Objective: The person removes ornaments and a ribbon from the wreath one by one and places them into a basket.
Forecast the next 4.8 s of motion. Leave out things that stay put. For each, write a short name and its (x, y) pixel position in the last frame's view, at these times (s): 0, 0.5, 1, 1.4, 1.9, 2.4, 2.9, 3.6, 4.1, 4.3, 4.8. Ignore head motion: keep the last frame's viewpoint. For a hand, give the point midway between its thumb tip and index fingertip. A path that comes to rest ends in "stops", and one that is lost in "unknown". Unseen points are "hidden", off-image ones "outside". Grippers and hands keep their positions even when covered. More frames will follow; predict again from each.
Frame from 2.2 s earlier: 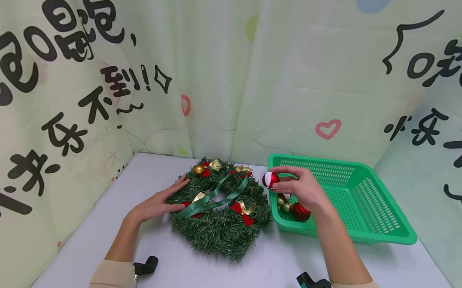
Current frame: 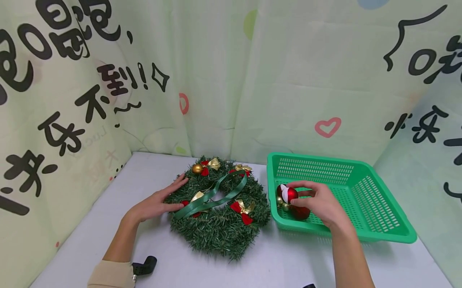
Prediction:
red and white ball ornament: (289, 195) (286, 201) (286, 203) (286, 204) (286, 213) (286, 213) (286, 213) (286, 213) (286, 213) (286, 213) hidden
right hand: (292, 191) (289, 197) (289, 200) (289, 202) (289, 201) (289, 201) (287, 196) (274, 187) (262, 178) (256, 175) (241, 168)

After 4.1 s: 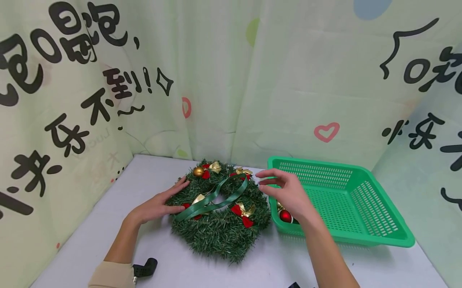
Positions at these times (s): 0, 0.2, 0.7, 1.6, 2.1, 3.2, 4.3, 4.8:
right hand: (263, 181) (257, 178) (242, 171) (225, 161) (216, 162) (205, 164) (204, 171) (203, 172)

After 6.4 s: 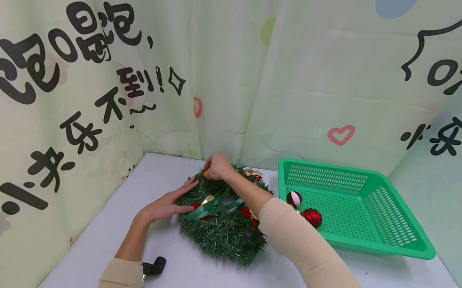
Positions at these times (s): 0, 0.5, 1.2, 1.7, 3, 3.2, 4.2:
gold ball ornament: (206, 174) (206, 173) (206, 174) (206, 174) (222, 173) (224, 172) (241, 170)
right hand: (212, 173) (212, 172) (212, 176) (213, 175) (227, 174) (229, 174) (245, 170)

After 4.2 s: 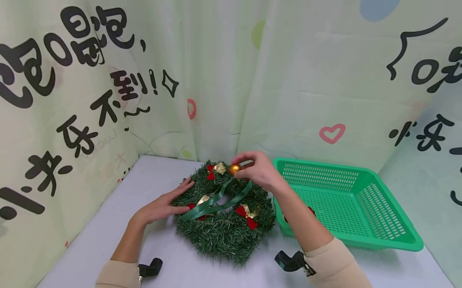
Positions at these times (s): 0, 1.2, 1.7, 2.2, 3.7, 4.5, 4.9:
gold ball ornament: (235, 170) (275, 179) (282, 184) (288, 187) (303, 194) (302, 197) (301, 199)
right hand: (239, 170) (278, 178) (286, 181) (292, 184) (306, 193) stops

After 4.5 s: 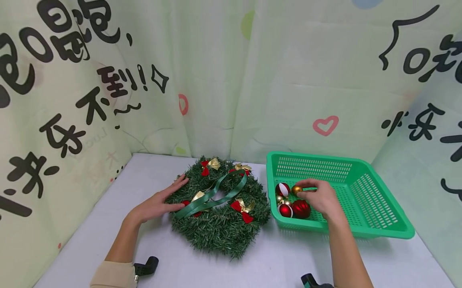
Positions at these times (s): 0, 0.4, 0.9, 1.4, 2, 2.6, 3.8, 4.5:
right hand: (301, 189) (300, 188) (300, 183) (296, 178) (284, 172) (259, 163) (239, 157) (242, 165)

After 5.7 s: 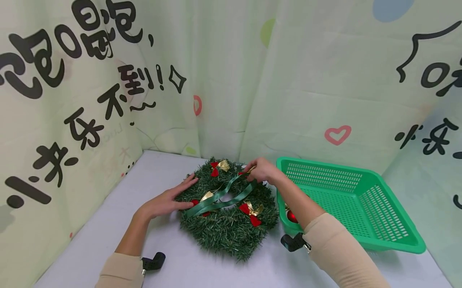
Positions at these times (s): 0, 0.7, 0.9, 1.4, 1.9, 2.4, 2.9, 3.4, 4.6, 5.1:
green satin ribbon: (222, 200) (223, 199) (223, 199) (222, 198) (223, 198) (224, 196) (228, 190) (235, 187) (250, 184) (255, 183)
right hand: (252, 175) (253, 174) (253, 174) (250, 172) (247, 173) (249, 169) (255, 160) (266, 156) (285, 157) (290, 160)

